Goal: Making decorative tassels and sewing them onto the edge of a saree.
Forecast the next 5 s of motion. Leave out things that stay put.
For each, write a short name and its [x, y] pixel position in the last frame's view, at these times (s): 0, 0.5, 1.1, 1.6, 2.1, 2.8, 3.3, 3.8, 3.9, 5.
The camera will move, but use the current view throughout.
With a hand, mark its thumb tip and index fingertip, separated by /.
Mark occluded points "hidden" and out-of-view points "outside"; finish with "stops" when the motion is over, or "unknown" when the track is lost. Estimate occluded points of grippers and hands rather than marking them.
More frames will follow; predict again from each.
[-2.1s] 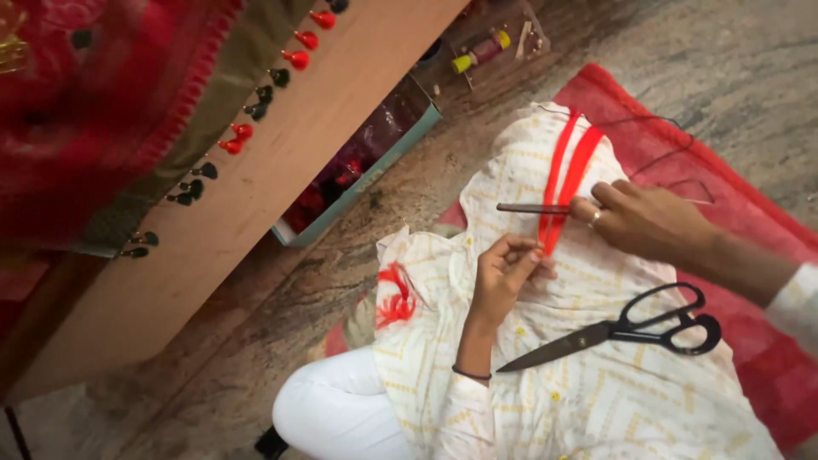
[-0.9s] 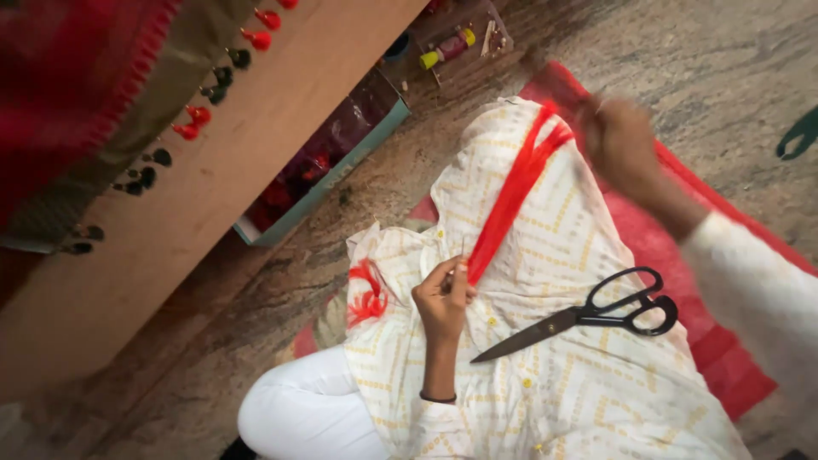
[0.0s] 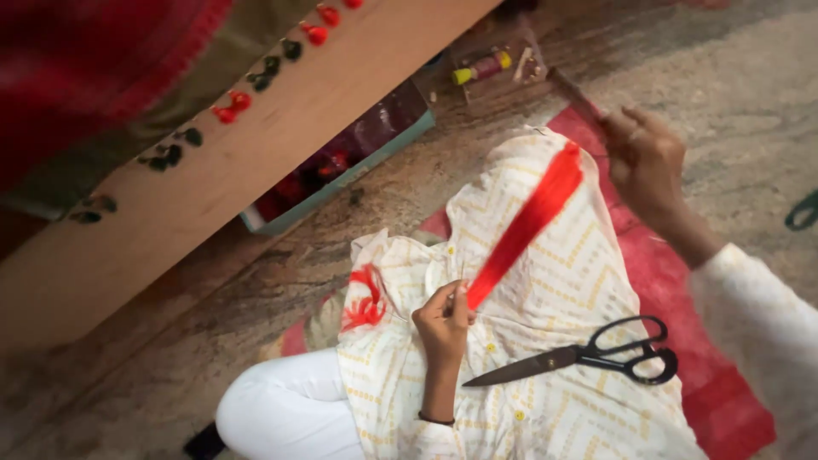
brown comb: [585, 105] [517, 242] [614, 143] [484, 335] [465, 327] stops
long red thread bundle: [527, 226] [520, 236] [512, 227] [342, 388] [320, 409] [324, 383] stops
short red thread tassel: [366, 299] [366, 299] [366, 299] [366, 299] [364, 295] [393, 246] [434, 192] hidden hidden hidden
sewing needle with long red thread: [454, 272] [450, 271] [450, 273] [266, 459] [271, 456] [277, 452] stops
left hand: [460, 289]/[464, 282] [452, 283]/[451, 275] [452, 293]/[449, 288] outside [304, 397]/[288, 387] [387, 301]/[377, 302] [360, 280]/[365, 284] [271, 217]/[266, 207] [278, 219]/[271, 205] unknown
right hand: [592, 154]/[589, 147] [571, 250]/[547, 239] [640, 166]/[642, 154] [511, 301]/[506, 282] [399, 306]/[406, 293] [431, 234]/[427, 220] [466, 189]/[462, 187] [512, 138]/[506, 129] [513, 139]/[507, 132] [427, 202]/[424, 195]

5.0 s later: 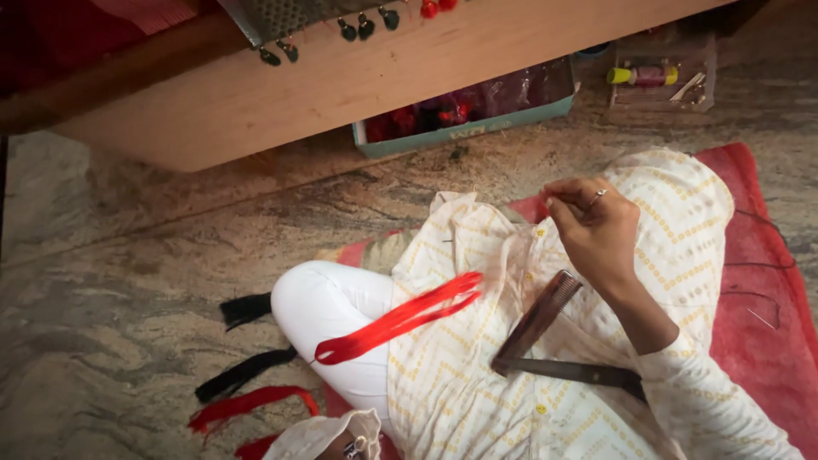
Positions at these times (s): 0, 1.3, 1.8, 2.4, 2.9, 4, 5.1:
brown comb: [537, 322] [532, 327] [621, 324] [621, 324] [621, 324] [659, 262] [474, 311]
short red thread tassel: hidden [576, 197] [647, 198] [661, 201] [655, 210] [651, 229] [447, 173]
sewing needle with short red thread: hidden [597, 131] [670, 167] [685, 176] [677, 170] hidden [452, 141]
right hand: [550, 199]/[550, 191] [551, 323]/[539, 311] [710, 190]/[721, 176] [712, 156]/[727, 151] [685, 193]/[718, 171] [672, 286]/[675, 272] [464, 148]/[461, 135]

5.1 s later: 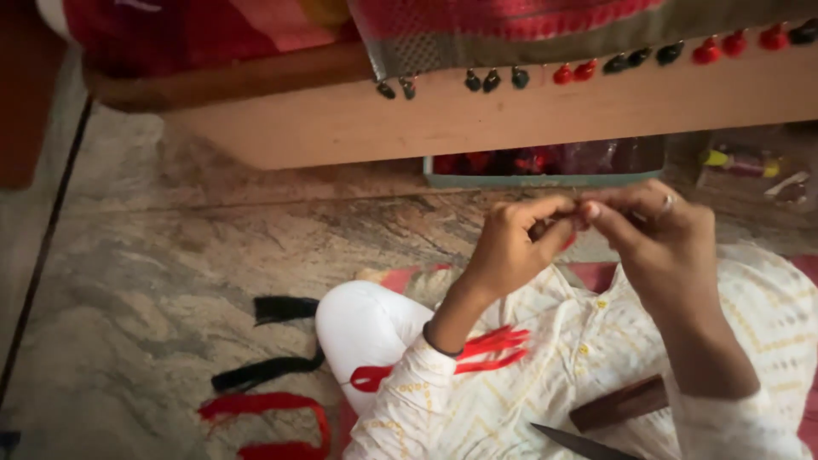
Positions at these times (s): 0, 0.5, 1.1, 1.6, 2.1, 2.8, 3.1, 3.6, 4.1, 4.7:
short red thread tassel: [571, 235] [529, 201] [533, 202] [546, 151] [535, 140] [534, 125] [533, 138] [532, 140] [529, 144] [512, 175]
sewing needle with short red thread: [578, 204] [554, 176] [550, 183] [541, 140] [529, 91] hidden hidden hidden hidden hidden
left hand: [577, 219]/[577, 213] [501, 77]/[503, 68] [502, 81]/[513, 74] [513, 109]/[522, 115] [514, 100]/[521, 94] [517, 119]/[522, 102] [519, 119]/[527, 106] [514, 119]/[525, 105] [516, 117]/[525, 108] [520, 114]/[526, 104]
right hand: [590, 214]/[589, 201] [569, 163]/[567, 157] [565, 172]/[561, 167] [555, 127]/[547, 114] [549, 107]/[541, 96] [545, 105]/[537, 92] [542, 105]/[539, 94] [543, 106]/[535, 93] [541, 106]/[535, 95] [521, 122]/[521, 118]

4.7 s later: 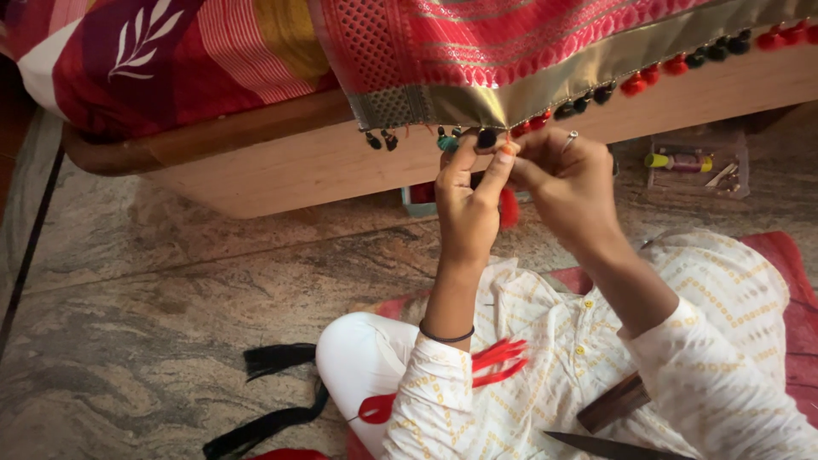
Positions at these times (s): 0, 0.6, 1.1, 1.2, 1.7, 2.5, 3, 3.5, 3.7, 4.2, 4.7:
short red thread tassel: [507, 204] [494, 150] [510, 165] [513, 153] [507, 155] [498, 123] [515, 168] [529, 201] [527, 192] [554, 226] [550, 216]
sewing needle with short red thread: hidden hidden hidden hidden [509, 101] [505, 59] hidden hidden hidden [546, 273] [581, 243]
left hand: [506, 149]/[510, 140] [507, 146]/[500, 126] [504, 132]/[518, 101] [501, 129]/[518, 97] [499, 129]/[516, 93] [490, 135]/[516, 129] [502, 148]/[486, 143] [521, 191]/[505, 195] [521, 208]/[511, 203] [535, 191]/[567, 197] [535, 199]/[558, 207]
right hand: [508, 156]/[507, 152] [527, 129]/[523, 126] [517, 98]/[516, 93] [514, 91]/[515, 91] [518, 78]/[522, 84] [520, 12]/[518, 5] [550, 230]/[523, 228] [541, 186]/[528, 181] [533, 178]/[519, 185] [560, 225]/[541, 233] [594, 261]/[567, 267]

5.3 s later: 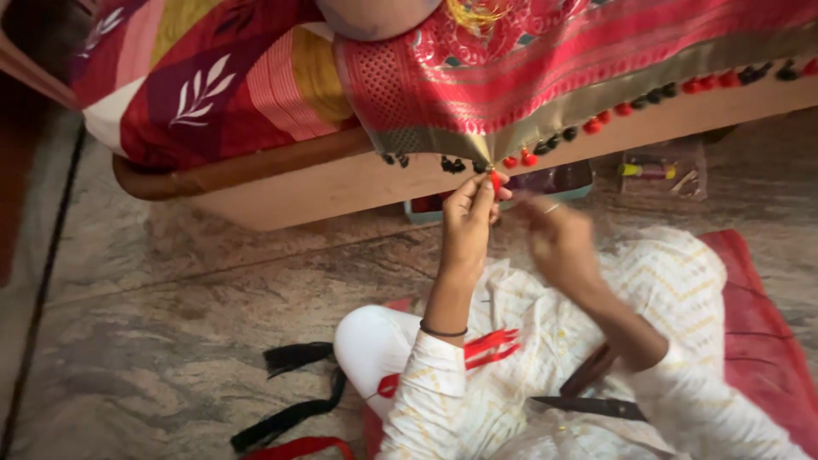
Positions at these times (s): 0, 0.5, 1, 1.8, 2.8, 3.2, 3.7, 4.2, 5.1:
brown comb: [589, 369] [589, 369] [589, 369] [615, 228] [590, 217] [608, 200] [594, 229] [567, 314] [567, 314]
short red thread tassel: [495, 183] [497, 179] [501, 186] [513, 192] [497, 190] [508, 192] [509, 194] [507, 193] [515, 193]
sewing needle with short red thread: hidden hidden hidden [513, 218] [509, 213] [518, 209] hidden hidden [535, 221]
left hand: [488, 179]/[505, 179] [486, 185]/[480, 164] [501, 171]/[516, 168] [508, 174]/[521, 176] [495, 168]/[507, 173] [505, 169]/[510, 171] [507, 173]/[520, 182] [514, 202]/[515, 200] [498, 185]/[514, 183]
right hand: [527, 217]/[512, 200] [506, 171]/[500, 173] [503, 201]/[502, 190] [606, 238]/[577, 220] [564, 197]/[556, 180] [543, 178]/[536, 190] [550, 218]/[543, 222] [534, 197]/[526, 189] [547, 238]/[529, 245]

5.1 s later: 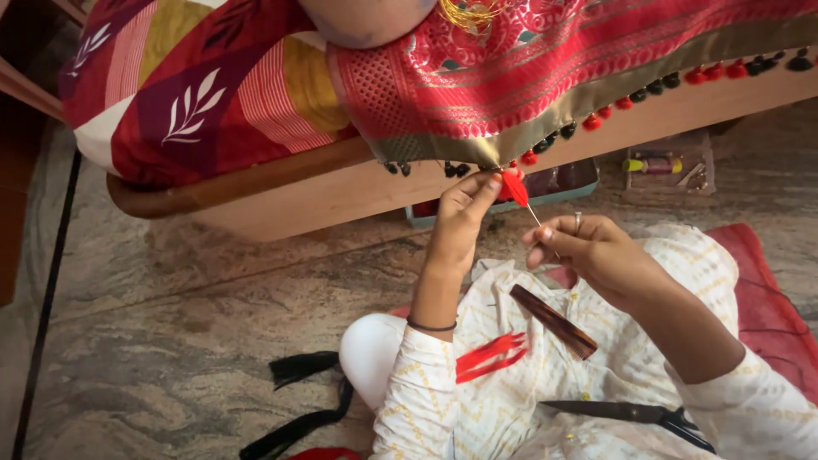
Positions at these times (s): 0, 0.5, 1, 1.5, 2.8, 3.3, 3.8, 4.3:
brown comb: [553, 321] [553, 321] [553, 321] [553, 321] [553, 321] [553, 321] [608, 224] [646, 198]
sewing needle with short red thread: [534, 216] [535, 222] [536, 228] [537, 235] hidden hidden hidden hidden
left hand: [495, 180]/[511, 177] [500, 184]/[512, 175] [490, 195]/[485, 180] [492, 171]/[517, 172] [496, 182]/[497, 178] [512, 174]/[525, 170] stops
right hand: [547, 233]/[529, 240] [522, 245]/[511, 245] [509, 183]/[499, 184] [537, 205]/[513, 220] [517, 201]/[503, 200] [532, 251]/[527, 236] [584, 232]/[585, 224] [584, 199]/[562, 194]

